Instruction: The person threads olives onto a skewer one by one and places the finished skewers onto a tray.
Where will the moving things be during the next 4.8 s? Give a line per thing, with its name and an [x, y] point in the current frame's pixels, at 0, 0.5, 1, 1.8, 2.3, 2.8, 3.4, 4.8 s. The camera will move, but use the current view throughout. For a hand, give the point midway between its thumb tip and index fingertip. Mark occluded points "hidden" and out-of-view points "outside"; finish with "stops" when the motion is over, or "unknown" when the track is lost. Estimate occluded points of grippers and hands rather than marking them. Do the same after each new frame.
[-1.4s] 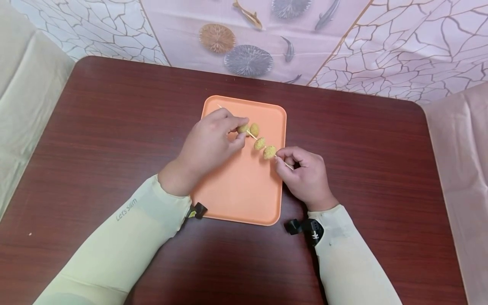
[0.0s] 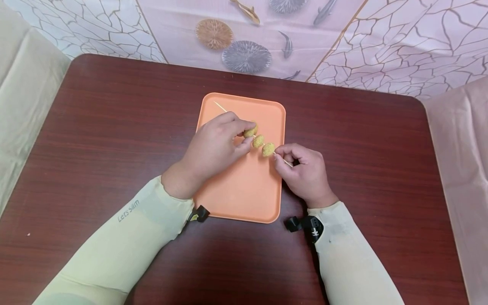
wooden skewer with olives: [258, 141] [259, 141] [263, 135] [271, 128] [270, 129] [270, 128] [265, 134] [260, 139]
yellow-green olive: [249, 132] [249, 132] [254, 126] [264, 117] [263, 118] [263, 119] [256, 124] [251, 130]
yellow-green olive: [244, 127] [244, 127] [244, 127] [244, 126] [241, 125] [239, 118] [223, 107] [212, 98]
left hand: [256, 133] [256, 134] [253, 125] [248, 131] [245, 131] [248, 120] [232, 108] [219, 99]
right hand: [279, 156] [279, 155] [282, 151] [289, 145] [288, 145] [287, 145] [284, 149] [281, 153]

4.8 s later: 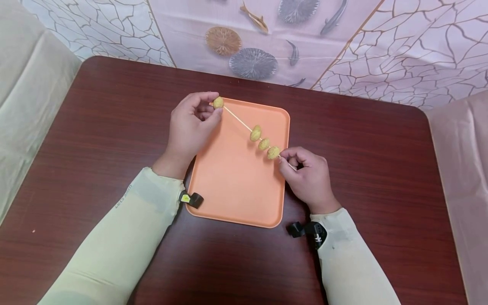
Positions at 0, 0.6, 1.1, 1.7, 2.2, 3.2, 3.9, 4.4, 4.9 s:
yellow-green olive: [219, 103] [220, 106] [223, 109] [229, 113] [234, 116] [241, 122] [246, 125] stops
left hand: [225, 103] [226, 107] [230, 110] [234, 114] [239, 119] [247, 123] [252, 127] stops

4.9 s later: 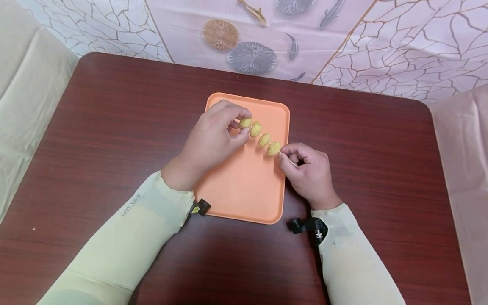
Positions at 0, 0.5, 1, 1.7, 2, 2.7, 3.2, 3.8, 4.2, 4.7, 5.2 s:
wooden skewer with olives: [265, 140] [274, 131] [284, 125] [283, 125] [283, 125] [277, 130] [270, 135] [265, 140] stops
yellow-green olive: [255, 130] [266, 120] [278, 113] [277, 113] [277, 113] [269, 119] [262, 126] [256, 131] stops
yellow-green olive: [246, 123] [258, 111] [271, 102] [270, 102] [269, 103] [261, 109] [252, 116] [246, 123] stops
yellow-green olive: [257, 125] [257, 125] [258, 126] [258, 126] [258, 126] [241, 118] [221, 103] [215, 96] stops
left hand: [253, 125] [255, 121] [263, 129] [265, 129] [266, 127] [249, 120] [229, 102] [219, 94] stops
right hand: [284, 155] [293, 147] [300, 142] [299, 143] [299, 144] [294, 146] [289, 151] [286, 154] stops

